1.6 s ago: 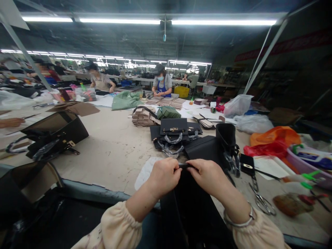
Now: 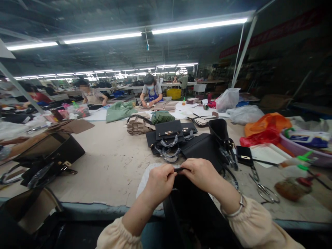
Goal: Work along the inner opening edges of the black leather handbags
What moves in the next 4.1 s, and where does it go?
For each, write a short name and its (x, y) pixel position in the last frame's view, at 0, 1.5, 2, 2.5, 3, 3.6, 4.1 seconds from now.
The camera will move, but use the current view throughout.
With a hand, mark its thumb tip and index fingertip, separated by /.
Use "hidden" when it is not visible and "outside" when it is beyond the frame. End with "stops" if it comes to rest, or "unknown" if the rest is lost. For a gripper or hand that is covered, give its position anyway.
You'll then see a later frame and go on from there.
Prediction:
black leather handbag with open top: (192, 211) (193, 213) (193, 212) (194, 217) (189, 219) stops
left hand: (173, 174)/(174, 178) (174, 171)/(177, 170) (175, 170)/(177, 170) (173, 173)/(176, 168) (163, 176)/(157, 182) (160, 170)/(156, 176) (161, 170)/(158, 175)
right hand: (182, 170)/(181, 171) (181, 172)/(176, 169) (182, 167)/(181, 170) (179, 170)/(177, 170) (176, 169)/(177, 170) (175, 169)/(177, 173) (175, 173)/(177, 170)

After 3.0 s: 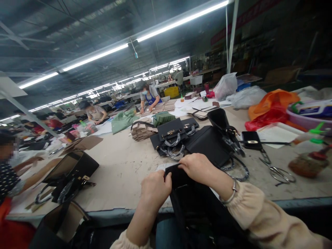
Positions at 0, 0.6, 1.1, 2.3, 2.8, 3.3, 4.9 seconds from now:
black leather handbag with open top: (198, 210) (197, 209) (198, 210) (195, 212) (199, 215) (200, 219) hidden
left hand: (168, 174)/(164, 180) (165, 169)/(163, 175) (166, 169)/(165, 175) (166, 167)/(165, 171) stops
right hand: (179, 165)/(182, 167) (178, 166)/(181, 169) (179, 169)/(181, 166) (173, 165)/(176, 168) stops

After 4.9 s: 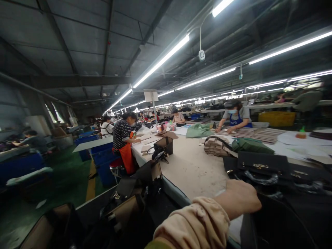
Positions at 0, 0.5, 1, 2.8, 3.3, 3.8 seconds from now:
black leather handbag with open top: hidden (253, 225) (246, 222) (235, 206) (234, 208) (234, 216)

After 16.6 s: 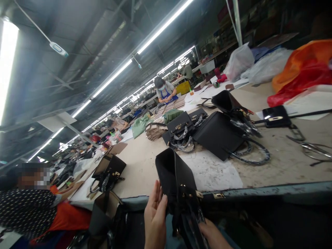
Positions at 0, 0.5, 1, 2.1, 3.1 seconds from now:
black leather handbag with open top: (179, 194) (179, 194) (185, 195) (189, 186) (192, 189)
left hand: (164, 193)/(157, 180) (163, 176)/(164, 169) (175, 209)/(173, 191) (178, 182)/(178, 176) (181, 178)/(174, 164)

